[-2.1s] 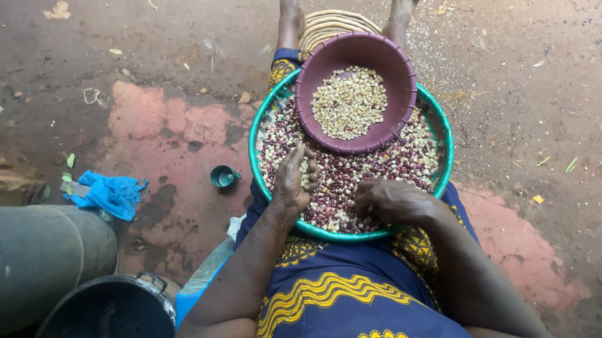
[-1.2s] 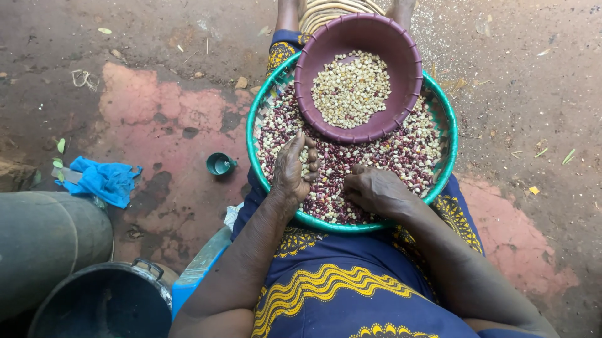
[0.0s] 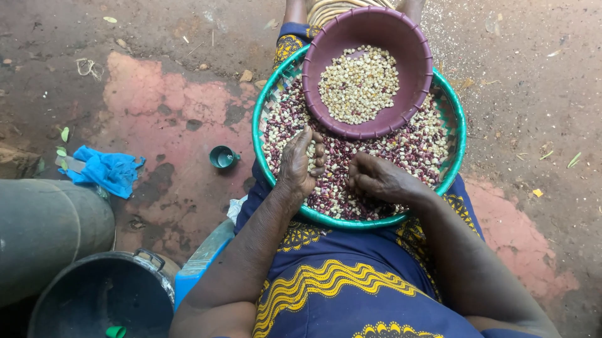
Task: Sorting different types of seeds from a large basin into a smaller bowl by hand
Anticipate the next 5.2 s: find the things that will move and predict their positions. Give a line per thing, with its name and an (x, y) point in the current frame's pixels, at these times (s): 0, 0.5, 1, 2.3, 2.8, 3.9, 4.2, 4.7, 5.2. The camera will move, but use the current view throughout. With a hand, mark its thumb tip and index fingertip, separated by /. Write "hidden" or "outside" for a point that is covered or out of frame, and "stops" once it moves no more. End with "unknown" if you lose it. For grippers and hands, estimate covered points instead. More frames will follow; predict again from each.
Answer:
handful of pale seeds: (311, 156) (311, 156) (312, 156) (330, 170) (315, 156) stops
left hand: (307, 126)/(320, 138) (308, 126)/(320, 139) (309, 127)/(320, 139) (332, 134)/(346, 159) (313, 125)/(325, 140) (309, 124)/(320, 137) stops
right hand: (355, 182)/(351, 182) (344, 194)/(347, 188) (336, 195)/(338, 189) (371, 154)/(368, 146) (364, 167)/(382, 160) (358, 162)/(358, 154) (372, 167)/(367, 161) (356, 175)/(356, 168) (362, 170)/(359, 167)

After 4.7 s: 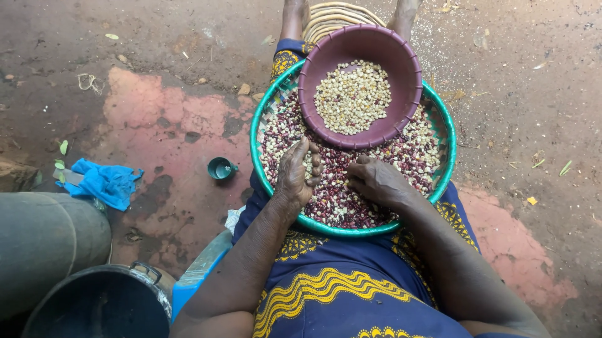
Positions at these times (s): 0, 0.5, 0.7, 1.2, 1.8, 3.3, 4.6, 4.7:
right hand: (351, 185)/(351, 178) (357, 180)/(354, 177) (350, 184)/(350, 180) (377, 163)/(358, 152) (349, 184)/(351, 180) (334, 188)/(333, 185) (341, 203)/(340, 201) (336, 211)/(338, 204)

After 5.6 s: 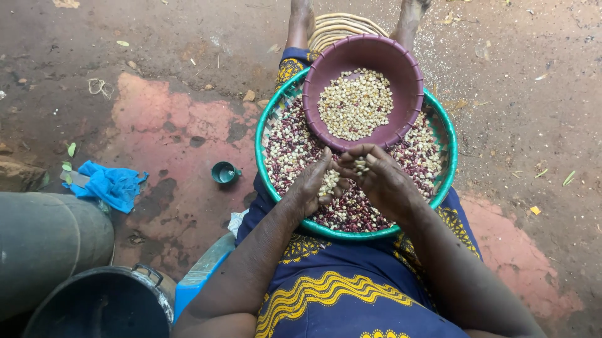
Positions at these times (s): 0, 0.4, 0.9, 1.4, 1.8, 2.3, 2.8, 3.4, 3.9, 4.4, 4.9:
handful of pale seeds: (328, 183) (301, 163) (300, 163) (302, 162) (303, 161) (305, 162) (328, 125) hidden hidden hidden hidden
left hand: (327, 146)/(341, 170) (295, 136)/(308, 146) (289, 134)/(304, 146) (292, 135)/(307, 146) (294, 135)/(308, 146) (296, 135)/(309, 145) (316, 102)/(332, 101) (351, 156)/(351, 154) (363, 206)/(366, 189) (337, 173)/(340, 176) (351, 178)/(348, 176)
right hand: (369, 158)/(352, 149) (336, 189)/(338, 173) (331, 220)/(329, 212) (385, 175)/(378, 168) (365, 178)/(359, 174) (361, 183)/(358, 180) (373, 163)/(366, 163) (396, 137)/(392, 143) (400, 138)/(397, 140) (362, 169)/(361, 164) (358, 172)/(362, 167)

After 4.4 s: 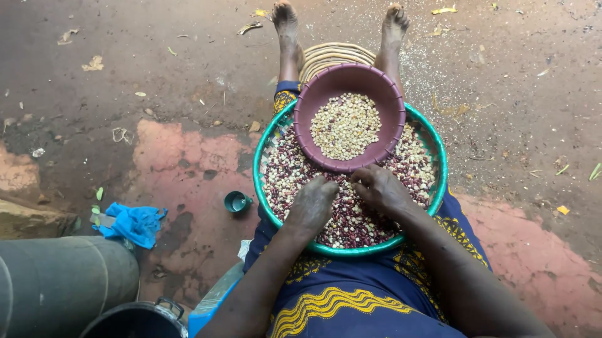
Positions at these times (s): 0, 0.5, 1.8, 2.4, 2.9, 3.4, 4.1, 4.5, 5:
left hand: (333, 195)/(336, 197) (348, 198)/(345, 197) (338, 188)/(344, 191) (346, 205)/(343, 205) (358, 222)/(356, 214) (354, 213)/(354, 209) (356, 226)/(353, 219) (358, 219)/(351, 220) (355, 209)/(356, 207)
right hand: (355, 189)/(354, 185) (354, 192)/(357, 187) (363, 191)/(360, 191) (358, 204)/(359, 200) (369, 229)/(370, 221) (372, 207)/(373, 207) (365, 216)/(365, 212) (371, 214)/(372, 211) (366, 214)/(370, 216)

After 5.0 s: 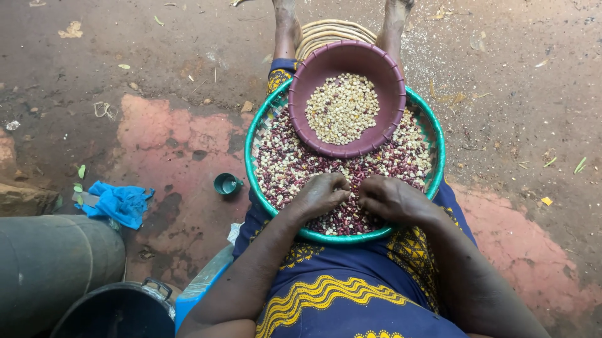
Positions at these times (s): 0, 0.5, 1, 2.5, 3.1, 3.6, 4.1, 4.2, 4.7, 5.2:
left hand: (348, 196)/(349, 194) (355, 197)/(352, 195) (353, 187)/(346, 198) (350, 187)/(349, 186) (352, 214)/(346, 220) (354, 192)/(353, 181) (354, 188)/(350, 188) (354, 188)/(350, 189) (351, 184)/(350, 181) (357, 199)/(356, 196)
right hand: (360, 201)/(364, 203) (373, 193)/(374, 191) (371, 200)/(375, 197) (371, 185)/(367, 180) (384, 169)/(368, 163) (363, 195)/(364, 188) (360, 196)/(363, 189) (359, 196)/(363, 190) (378, 178)/(374, 179) (365, 184)/(362, 182)

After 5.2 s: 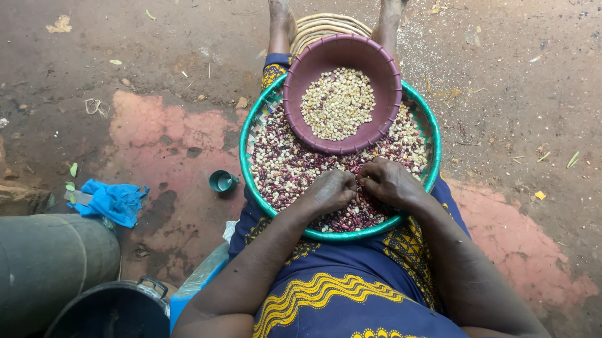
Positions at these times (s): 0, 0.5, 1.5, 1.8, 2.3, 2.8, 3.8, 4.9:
left hand: (354, 197)/(354, 195) (348, 187)/(350, 183) (335, 199)/(333, 193) (337, 193)/(330, 195) (334, 172)/(328, 174) (339, 178)/(337, 177) (324, 184)/(321, 180) (319, 173)/(315, 171)
right hand: (363, 182)/(360, 180) (354, 192)/(353, 186) (348, 187)/(347, 188) (347, 174)/(348, 173) (342, 180)/(346, 174) (343, 168)/(340, 165) (340, 161)/(339, 163) (323, 178)/(328, 174)

